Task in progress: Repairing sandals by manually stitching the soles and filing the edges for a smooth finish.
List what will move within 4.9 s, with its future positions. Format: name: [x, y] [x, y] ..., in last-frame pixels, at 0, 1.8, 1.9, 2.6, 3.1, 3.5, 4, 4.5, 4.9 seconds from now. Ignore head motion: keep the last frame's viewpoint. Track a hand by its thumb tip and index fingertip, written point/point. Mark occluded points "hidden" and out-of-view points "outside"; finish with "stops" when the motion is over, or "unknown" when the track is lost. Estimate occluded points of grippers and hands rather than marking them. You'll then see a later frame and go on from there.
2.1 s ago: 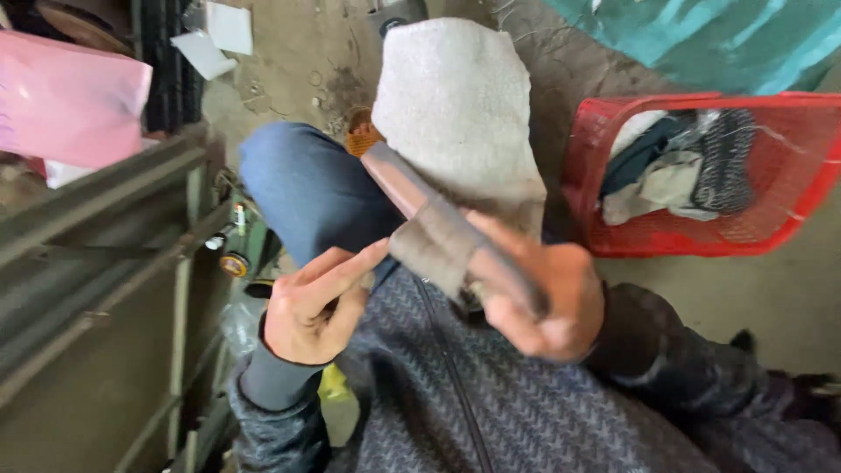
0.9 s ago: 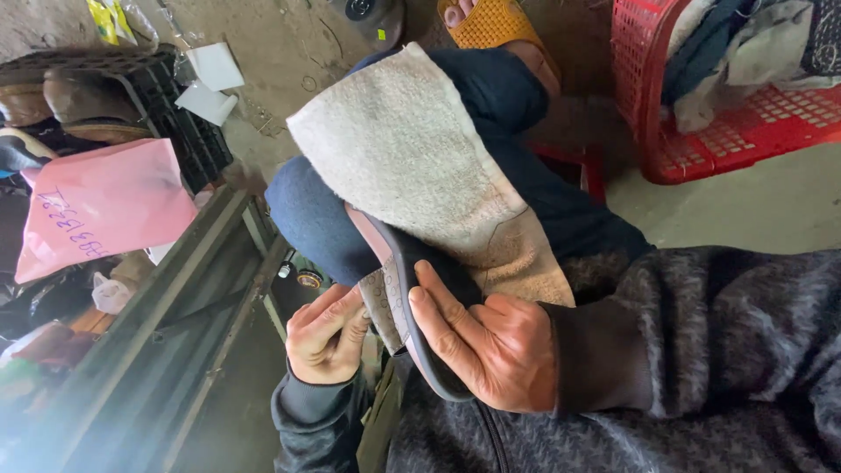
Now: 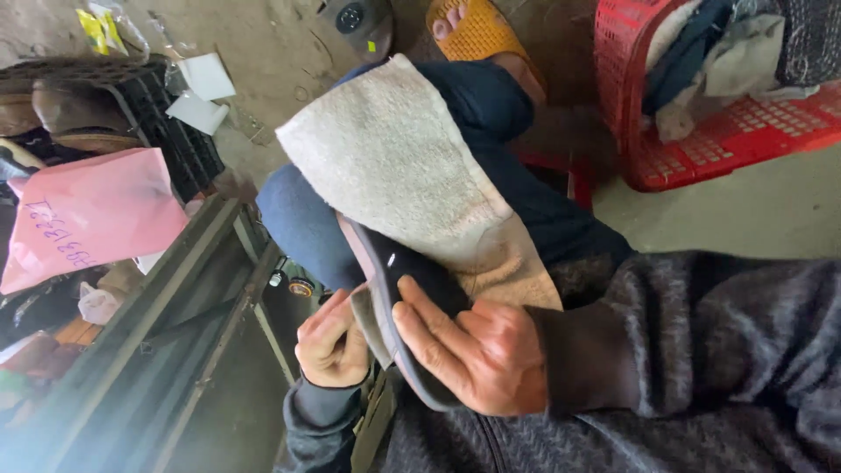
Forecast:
brown slide sandal with round black emblem: [388, 309] [355, 434] [355, 434] [355, 434] [394, 325] [409, 300] [416, 284] [426, 258] [424, 268]
thin dark thread: [484, 236] [315, 250] [390, 216] [401, 252] [430, 165] [432, 168] [440, 173] stops
left hand: [364, 307]/[374, 293] [250, 320]/[245, 306] [353, 297]/[361, 272] [349, 298]/[368, 270] [357, 321]/[368, 289] [383, 289]/[392, 263] [398, 282]/[410, 256] [401, 283]/[399, 260] [393, 289]/[409, 261]

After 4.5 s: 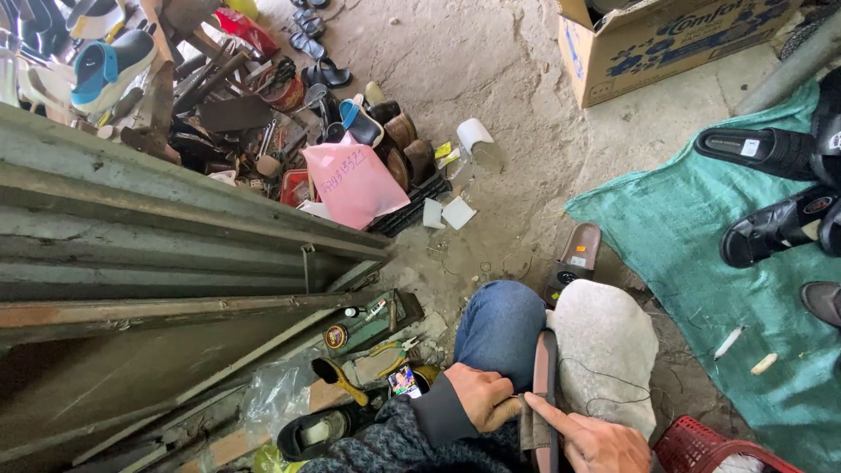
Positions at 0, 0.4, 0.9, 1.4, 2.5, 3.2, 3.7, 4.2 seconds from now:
stitching awl with wooden handle: hidden hidden hidden [430, 373] [462, 344] hidden hidden hidden
thin dark thread: [607, 377] [607, 377] [607, 377] hidden [505, 368] hidden hidden hidden
left hand: [518, 406]/[514, 395] [514, 402]/[528, 401] [517, 405]/[518, 399] [457, 376]/[422, 374] [478, 347]/[481, 362] [367, 332]/[366, 336] [430, 333]/[439, 360] [426, 322]/[436, 335]
right hand: [578, 442]/[534, 392] [585, 440]/[536, 389] [567, 435]/[538, 392] [566, 432]/[534, 388] outside/[562, 404] outside/[593, 413] outside outside

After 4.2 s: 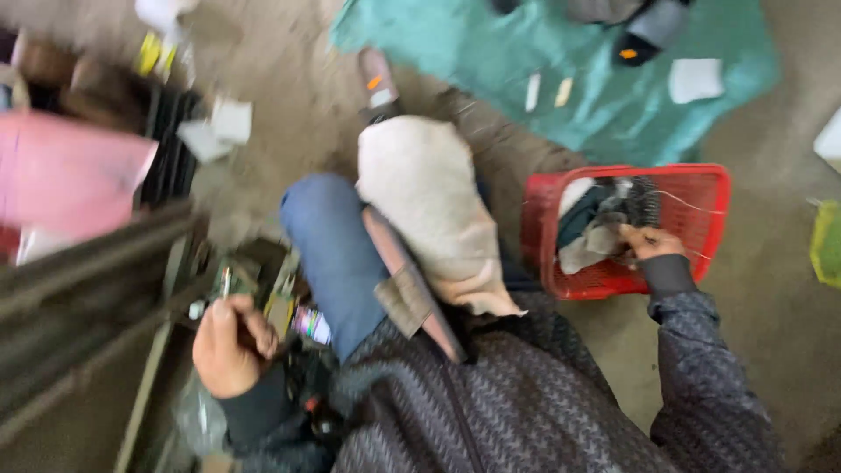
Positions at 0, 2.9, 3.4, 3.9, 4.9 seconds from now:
right hand: [624, 228]/[627, 247] [426, 309]/[414, 270] [435, 305]/[427, 273] [428, 347]/[430, 280] [431, 329]/[428, 270]

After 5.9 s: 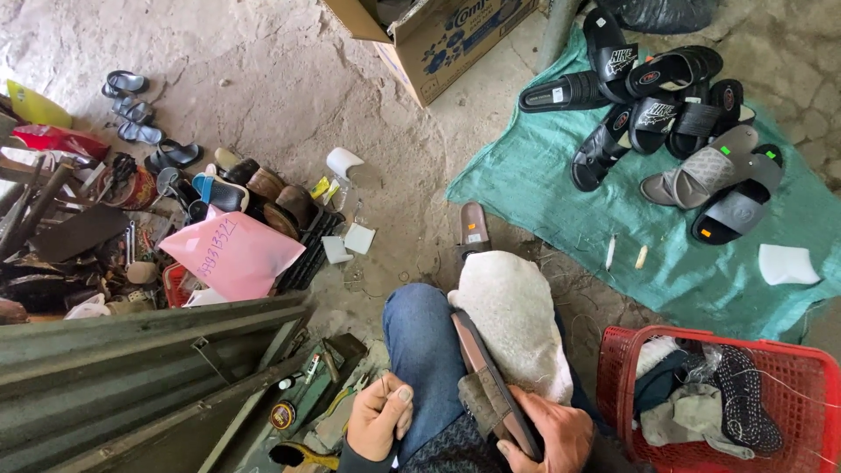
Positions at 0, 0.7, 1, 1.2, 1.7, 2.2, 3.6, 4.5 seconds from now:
brown slide sandal with round black emblem: [493, 386] [495, 385] [504, 375] [505, 356] [507, 353] [524, 365] [546, 376] [540, 377]
stitching awl with wooden handle: [385, 388] [389, 386] [377, 396] [387, 401] hidden hidden [524, 348] [524, 347]
left hand: [406, 385]/[406, 404] [411, 386]/[409, 406] [409, 387]/[413, 407] [426, 390]/[432, 401] [381, 412]/[384, 432] [407, 420]/[417, 436] [506, 383]/[526, 348] [508, 377]/[525, 345]
right hand: [497, 441]/[503, 384] [507, 431]/[508, 383] [530, 425]/[520, 386] [533, 402]/[529, 372] [535, 394]/[530, 356] [577, 386]/[563, 381] [617, 350]/[598, 362] [614, 351]/[595, 362]

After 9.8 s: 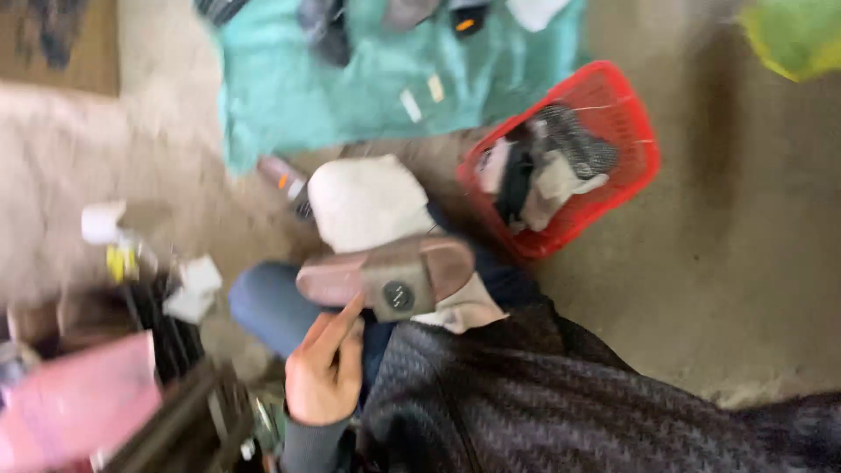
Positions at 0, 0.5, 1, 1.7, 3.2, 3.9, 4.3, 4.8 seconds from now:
brown slide sandal with round black emblem: [386, 276] [378, 289] [399, 274] [403, 268] [346, 294] [345, 290] [345, 289] [338, 304]
stitching awl with wooden handle: hidden [341, 306] [340, 308] [338, 293] [317, 342] [322, 325] [326, 322] hidden
left hand: [352, 329]/[363, 301] [343, 343]/[348, 313] [340, 351]/[343, 318] [342, 333]/[340, 296] [317, 356]/[322, 338] [323, 328]/[329, 309] [324, 322]/[332, 304] [314, 336]/[323, 321]

